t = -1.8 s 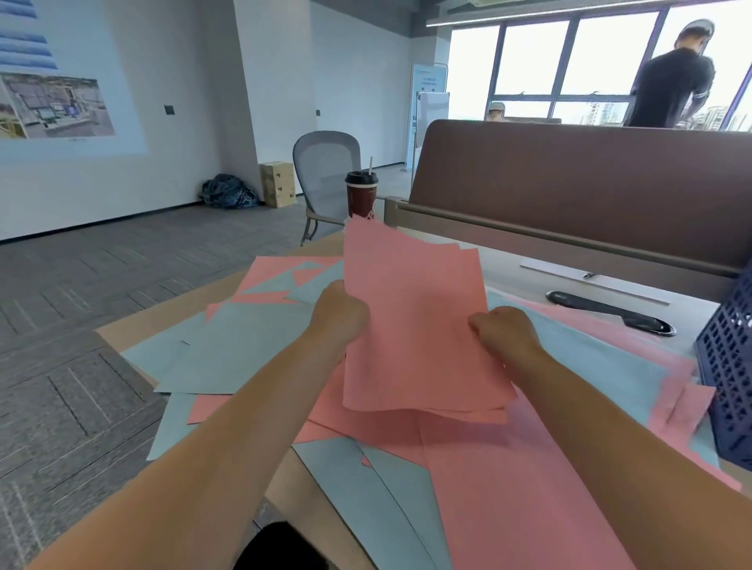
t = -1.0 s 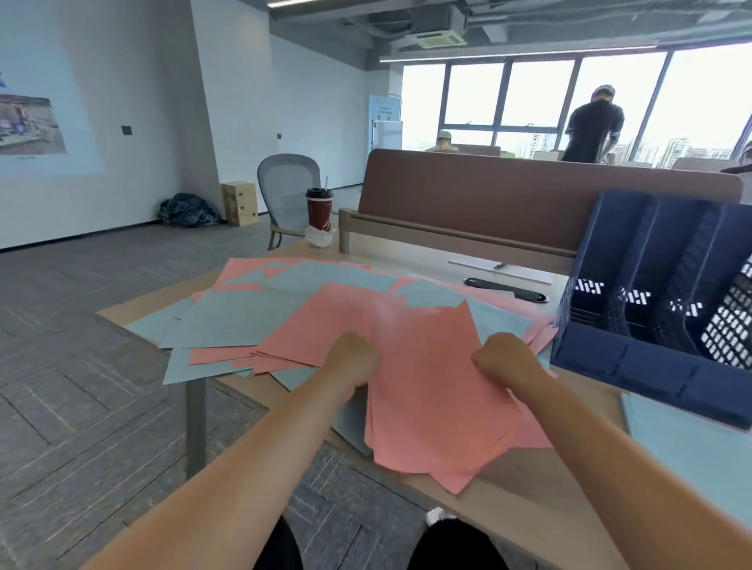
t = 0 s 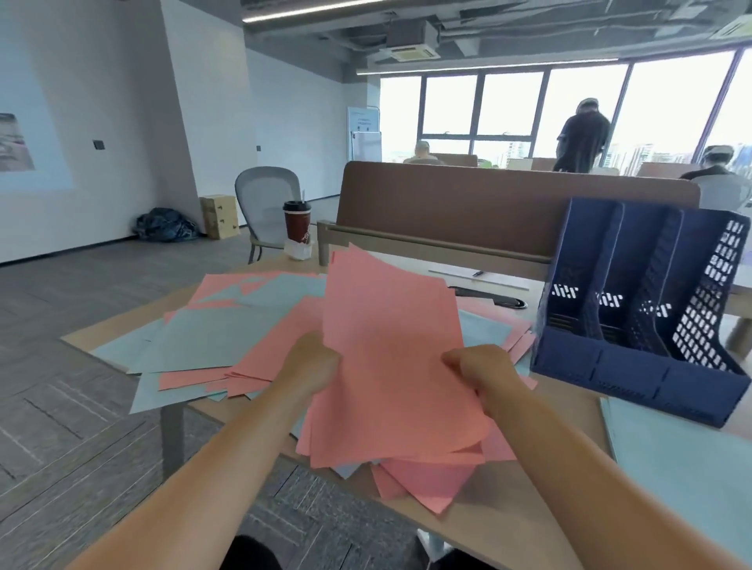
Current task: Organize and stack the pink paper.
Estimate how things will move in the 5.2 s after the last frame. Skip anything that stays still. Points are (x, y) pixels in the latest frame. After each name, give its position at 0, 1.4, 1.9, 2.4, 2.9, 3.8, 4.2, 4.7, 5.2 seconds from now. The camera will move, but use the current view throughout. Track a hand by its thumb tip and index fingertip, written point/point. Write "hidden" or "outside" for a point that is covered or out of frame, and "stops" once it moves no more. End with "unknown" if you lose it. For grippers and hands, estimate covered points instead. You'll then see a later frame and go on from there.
stack of pink paper: (394, 362) (298, 295) (364, 275) (367, 274) (366, 280) (380, 269) (384, 282) (384, 271) (449, 264)
left hand: (342, 358)/(350, 348) (275, 295)/(283, 281) (329, 236)/(329, 234) (325, 212)/(337, 174) (311, 228)/(322, 226) (363, 296)/(360, 292) (358, 327)/(360, 317) (367, 316)/(362, 313) (405, 306)/(403, 304)
right hand: (443, 365)/(448, 368) (381, 307)/(377, 299) (419, 267)/(426, 256) (431, 237)/(446, 183) (413, 267)/(417, 269) (415, 300)/(413, 303) (413, 328)/(416, 331) (419, 328)/(421, 329) (488, 309)/(485, 311)

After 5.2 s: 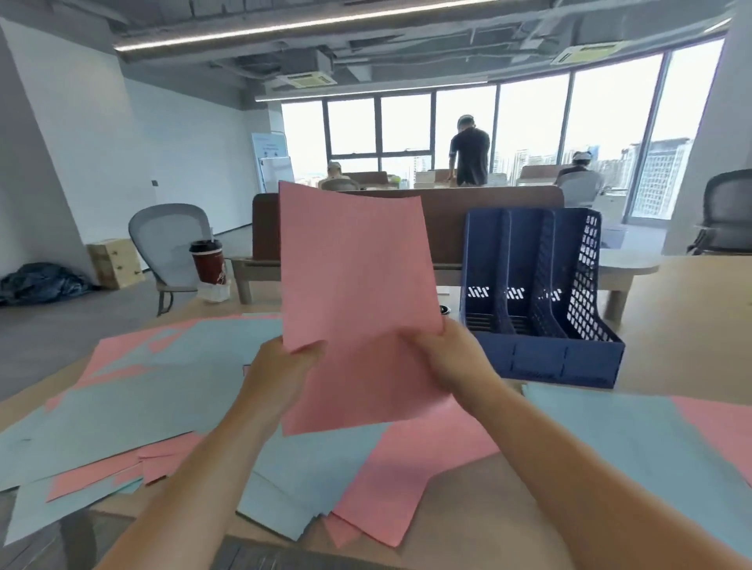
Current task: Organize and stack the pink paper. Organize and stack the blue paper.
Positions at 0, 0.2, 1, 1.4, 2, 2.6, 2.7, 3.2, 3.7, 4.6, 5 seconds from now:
stack of pink paper: (358, 308) (488, 314) hidden outside outside outside outside outside hidden hidden hidden
stack of blue paper: (317, 458) (317, 458) (317, 458) (317, 458) (317, 458) (317, 458) (317, 458) (317, 458) (317, 458) (290, 446) (298, 450)
left hand: (332, 341)/(330, 340) (403, 339)/(403, 338) outside outside outside outside outside (432, 407)/(438, 407) (303, 396)/(308, 397) (282, 411)/(277, 418) (278, 429)/(265, 439)
right hand: (412, 329)/(410, 330) (498, 326)/(496, 336) outside outside outside outside outside (466, 398)/(461, 387) (353, 394)/(357, 381) (357, 385)/(353, 386) (377, 377)/(374, 390)

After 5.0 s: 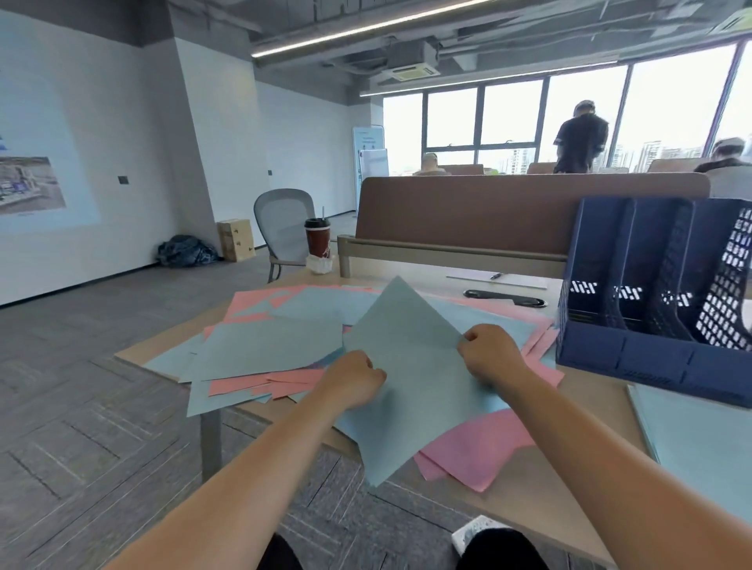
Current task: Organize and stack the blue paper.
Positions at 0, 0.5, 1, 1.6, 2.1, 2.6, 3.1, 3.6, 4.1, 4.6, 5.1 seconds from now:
stack of blue paper: (411, 374) (419, 339) (329, 340) (292, 361) (299, 354) (345, 393) (352, 397) (361, 399) (403, 358) (449, 356) (449, 357)
left hand: (379, 373)/(369, 379) (361, 368)/(357, 371) (272, 344)/(277, 346) (234, 348)/(242, 348) (236, 331)/(253, 326) (291, 335)/(303, 336) (302, 345)/(312, 344) (312, 359)/(322, 357) (355, 339)/(362, 334) (396, 334)/(403, 333) (398, 336)/(407, 332)
right hand: (470, 346)/(467, 357) (483, 326)/(479, 336) (373, 332)/(374, 338) (339, 337)/(336, 339) (366, 338)/(358, 343) (421, 334)/(410, 333) (413, 342)/(429, 348) (408, 380)/(402, 375) (448, 340)/(445, 341) (457, 336)/(480, 334) (465, 334)/(486, 330)

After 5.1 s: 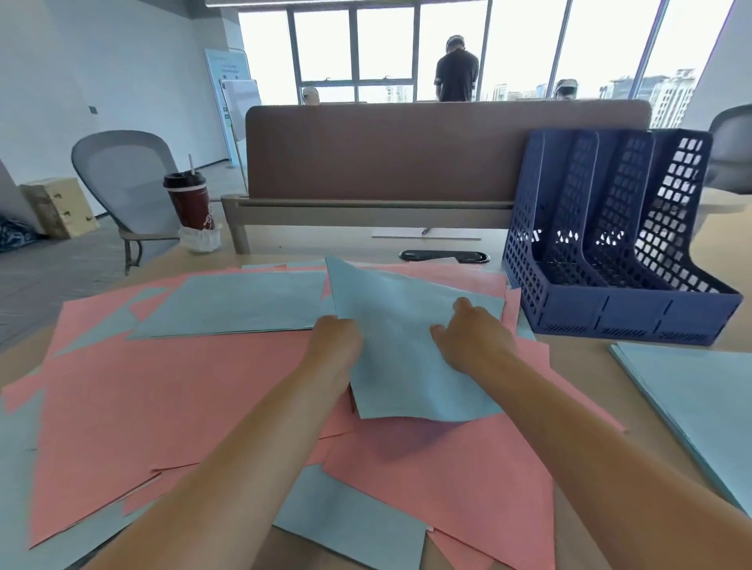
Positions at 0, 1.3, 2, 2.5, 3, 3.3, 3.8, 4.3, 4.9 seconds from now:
stack of blue paper: (411, 347) (421, 347) (406, 338) (400, 408) (371, 371) (310, 345) (220, 335) (239, 341) (243, 340)
left hand: (351, 340)/(361, 331) (362, 328)/(369, 326) (339, 329)/(347, 327) (337, 407)/(350, 397) (298, 383)/(313, 360) (243, 356)/(247, 328) (153, 348)/(166, 328) (171, 347)/(179, 337) (173, 343)/(180, 332)
right hand: (438, 322)/(458, 310) (451, 335)/(465, 328) (462, 327)/(479, 322) (440, 378)/(453, 373) (438, 362)/(459, 351) (361, 332)/(368, 342) (275, 313)/(282, 321) (280, 310)/(287, 310) (278, 302)/(287, 304)

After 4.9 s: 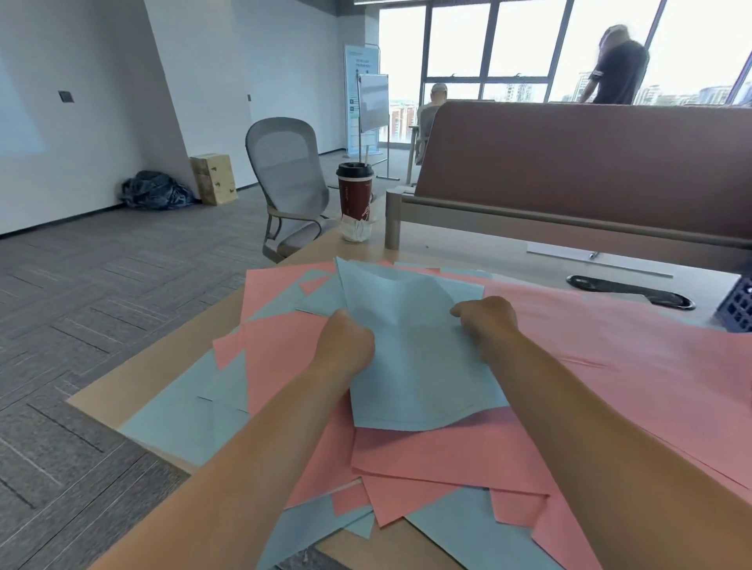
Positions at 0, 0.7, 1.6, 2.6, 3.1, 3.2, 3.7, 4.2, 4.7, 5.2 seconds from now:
stack of blue paper: (417, 347) (435, 372) (412, 321) (414, 319) (452, 335) (458, 345) (480, 374) (518, 309) (526, 322) (507, 311)
left hand: (357, 336)/(360, 325) (359, 371)/(363, 350) (372, 330)/(369, 331) (390, 329)/(388, 337) (397, 332)/(392, 331) (394, 336)/(396, 340) (410, 357)/(414, 348) (446, 293)/(446, 264) (458, 262)/(438, 232) (446, 332)/(442, 313)
right hand: (455, 313)/(462, 317) (505, 369)/(519, 380) (451, 302)/(466, 294) (434, 296)/(464, 290) (494, 316)/(503, 321) (504, 326)/(508, 333) (542, 373)/(537, 365) (578, 312)/(568, 289) (574, 292)/(564, 273) (534, 336)/(524, 332)

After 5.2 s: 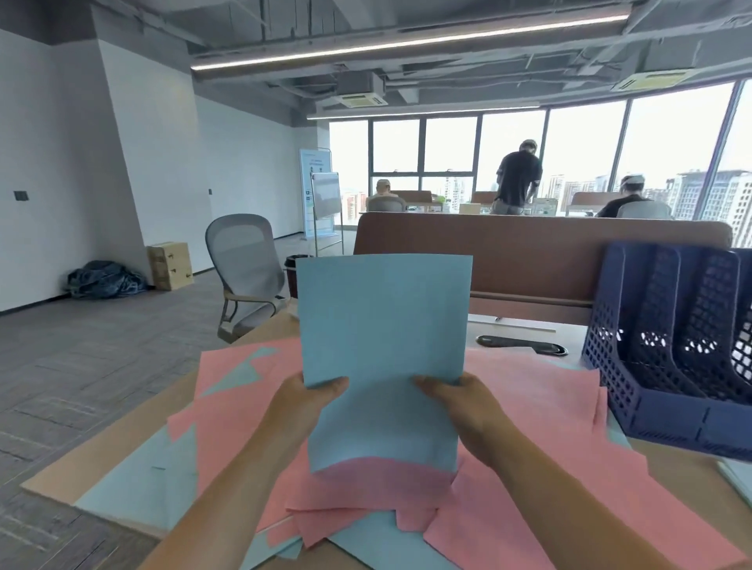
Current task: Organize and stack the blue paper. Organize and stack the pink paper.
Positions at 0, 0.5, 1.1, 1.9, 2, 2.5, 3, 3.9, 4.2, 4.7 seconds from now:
stack of blue paper: (384, 362) (400, 355) outside outside outside outside stops
pink paper sheet: hidden hidden (356, 418) (356, 418) (356, 418) (356, 418) (356, 418) (367, 430) (377, 427) (408, 410)
left hand: (350, 382)/(351, 370) (374, 394)/(372, 382) outside outside outside outside (547, 457)/(552, 457) (329, 419)/(317, 423) (322, 436)/(331, 427) (358, 426)/(368, 402)
right hand: (415, 380)/(411, 379) (446, 387)/(439, 383) outside outside outside outside (595, 468)/(595, 449) (385, 436)/(409, 436) (398, 428)/(412, 411) (466, 403)/(495, 414)

